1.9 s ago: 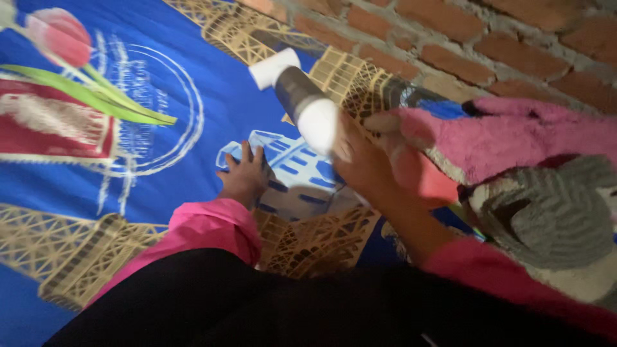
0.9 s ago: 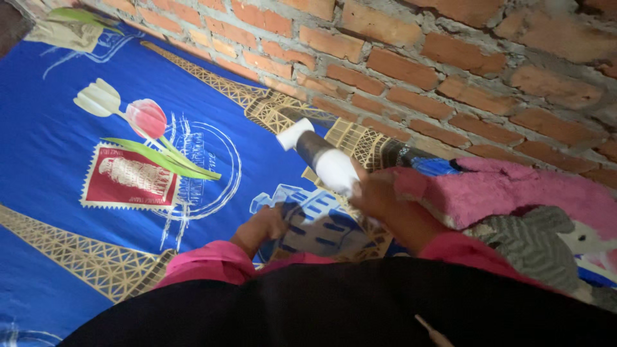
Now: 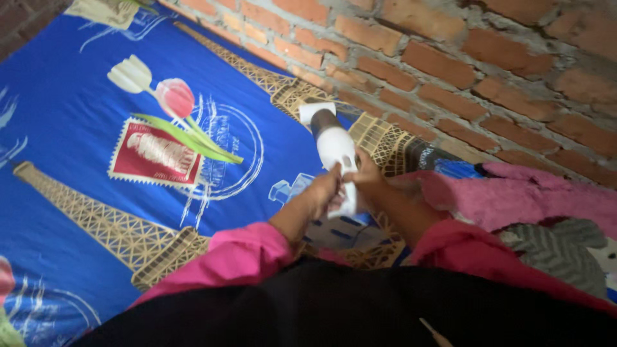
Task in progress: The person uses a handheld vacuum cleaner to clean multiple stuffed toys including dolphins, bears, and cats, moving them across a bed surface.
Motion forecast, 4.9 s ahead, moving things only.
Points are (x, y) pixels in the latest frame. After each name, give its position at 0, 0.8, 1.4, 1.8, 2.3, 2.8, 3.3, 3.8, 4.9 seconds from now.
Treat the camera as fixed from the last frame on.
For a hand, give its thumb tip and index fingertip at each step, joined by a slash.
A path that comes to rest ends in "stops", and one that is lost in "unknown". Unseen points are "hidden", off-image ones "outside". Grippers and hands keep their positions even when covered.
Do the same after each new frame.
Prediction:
white handheld vacuum cleaner: (334, 143) (233, 193) (276, 168) (343, 169) (329, 192) (376, 159) (298, 163) (140, 155) (252, 209)
left hand: (339, 162)/(353, 181) (235, 221)/(212, 227) (277, 193)/(251, 191) (338, 193)/(319, 186) (324, 217)/(304, 201) (373, 180)/(352, 170) (290, 184)/(267, 176) (166, 173)/(131, 185) (229, 252)/(217, 232)
right hand: (343, 177)/(349, 147) (366, 275)/(366, 270) (385, 297)/(384, 286) (384, 243)/(389, 222) (395, 209)/(404, 173) (393, 224)/(395, 191) (393, 219)/(387, 196) (368, 231)/(367, 196) (367, 234)/(368, 201)

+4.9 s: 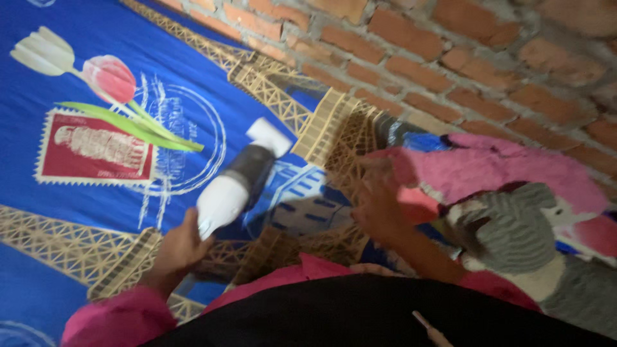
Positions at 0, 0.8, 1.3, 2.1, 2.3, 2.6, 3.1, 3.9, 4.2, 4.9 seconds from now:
white handheld vacuum cleaner: (232, 190) (347, 156) (307, 262) (450, 330) outside outside outside (489, 331) (472, 335) (402, 291)
left hand: (212, 237)/(197, 216) (325, 190)/(311, 166) (270, 292)/(259, 266) (404, 329)/(410, 302) outside/(516, 338) outside outside/(485, 325) outside/(421, 329) outside/(405, 327) (365, 321)/(361, 292)
right hand: (354, 208)/(355, 175) (370, 271)/(394, 237) (388, 319)/(415, 290) outside outside outside outside outside outside outside

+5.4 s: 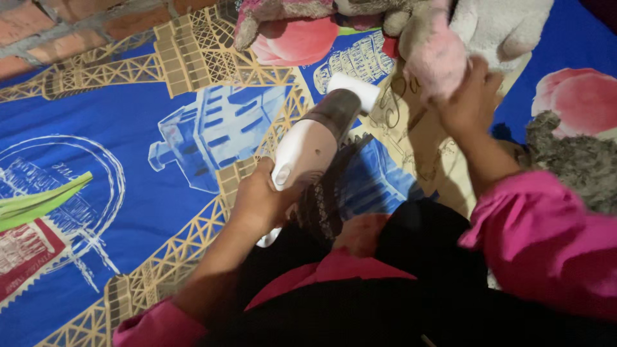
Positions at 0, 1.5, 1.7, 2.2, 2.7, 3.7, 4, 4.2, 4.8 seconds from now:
white handheld vacuum cleaner: (312, 143) (369, 157) (349, 163) (317, 163) (257, 128) (340, 163) (344, 167) (322, 162) (260, 172)
small pink plush with red collar: (436, 60) (409, 70) stops
furry grey cat plush: (574, 162) (538, 72) (482, 105) (483, 104) (483, 104) (491, 69) (476, 73) (458, 86) (458, 86)
left hand: (304, 186)/(282, 180) (344, 210)/(329, 179) (329, 213)/(314, 192) (307, 204)/(283, 192) (254, 160)/(231, 150) (331, 201)/(307, 185) (332, 209)/(312, 185) (314, 193)/(293, 172) (251, 213)/(236, 200)
right hand: (434, 103)/(472, 65) (500, 109)/(557, 80) (455, 146)/(465, 131) (419, 143)/(429, 121) (380, 187)/(385, 159) (460, 128)/(516, 92) (444, 122)/(505, 73) (433, 122)/(469, 81) (388, 187)/(392, 159)

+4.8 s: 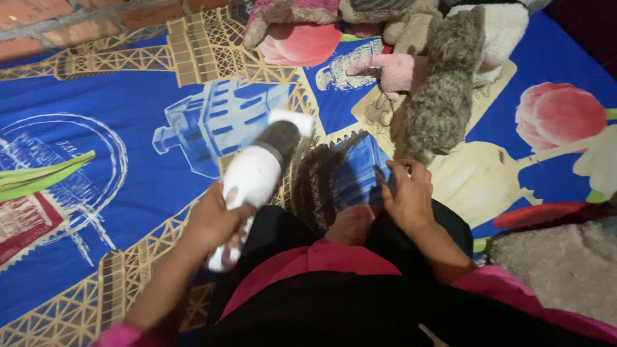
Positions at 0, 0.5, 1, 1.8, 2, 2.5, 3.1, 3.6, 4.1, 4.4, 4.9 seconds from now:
white handheld vacuum cleaner: (257, 169) (307, 169) (300, 122) (478, 137) (504, 149) outside (541, 213) (537, 183) (387, 225) (444, 235) (406, 262)
furry grey cat plush: (443, 92) (451, 85) (433, 85) (437, 79) stops
left hand: (247, 209)/(233, 196) (292, 211)/(279, 197) (282, 183)/(267, 169) (458, 172)/(437, 160) (505, 153)/(489, 144) (485, 186)/(468, 178) (378, 210)/(379, 168) (376, 211)/(372, 165) (336, 207)/(317, 170) (321, 212)/(298, 176) (315, 215)/(311, 197)
right hand: (384, 188)/(389, 160) (435, 117)/(447, 115) (400, 106)/(400, 119) (500, 162)/(487, 173) (497, 182)/(502, 181) outside (520, 258)/(553, 241) (525, 233)/(561, 203) (399, 292)/(427, 239) (465, 300)/(497, 246) (451, 327)/(456, 257)

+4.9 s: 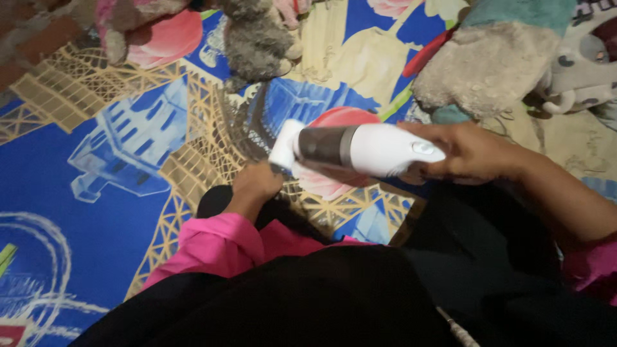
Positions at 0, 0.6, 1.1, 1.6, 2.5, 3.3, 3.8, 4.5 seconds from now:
white handheld vacuum cleaner: (366, 149) (366, 130) (332, 161) (318, 141) (337, 151) (385, 158) (353, 133) (383, 136)
left hand: (279, 176)/(266, 166) (294, 176)/(290, 152) (203, 162)/(189, 145) (203, 169)/(181, 154) (194, 172)/(184, 157) (203, 180)/(181, 158) (277, 152)/(245, 138) (280, 174)/(240, 153)
right hand: (422, 171)/(398, 123) (413, 163)/(401, 119) (386, 185)/(363, 143) (369, 157)/(340, 114) (395, 167)/(362, 127) (447, 179)/(409, 133) (399, 159)/(385, 118) (439, 163)/(424, 121)

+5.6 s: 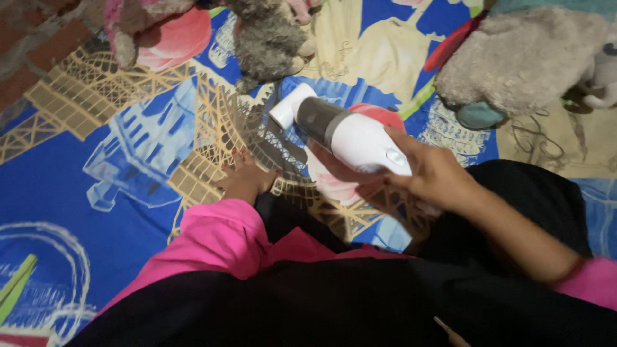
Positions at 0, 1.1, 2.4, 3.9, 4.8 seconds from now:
white handheld vacuum cleaner: (352, 137) (278, 148) (410, 121) outside (488, 66)
large teal and beige dolphin plush: (521, 56) (521, 56) (521, 56) outside (356, 12)
left hand: (279, 168)/(244, 149) (183, 216)/(113, 210) (311, 155)/(294, 132) outside (352, 92)/(335, 52)
right hand: (385, 178)/(383, 121) (334, 147)/(294, 114) (467, 151)/(445, 100) outside (508, 128)/(541, 83)

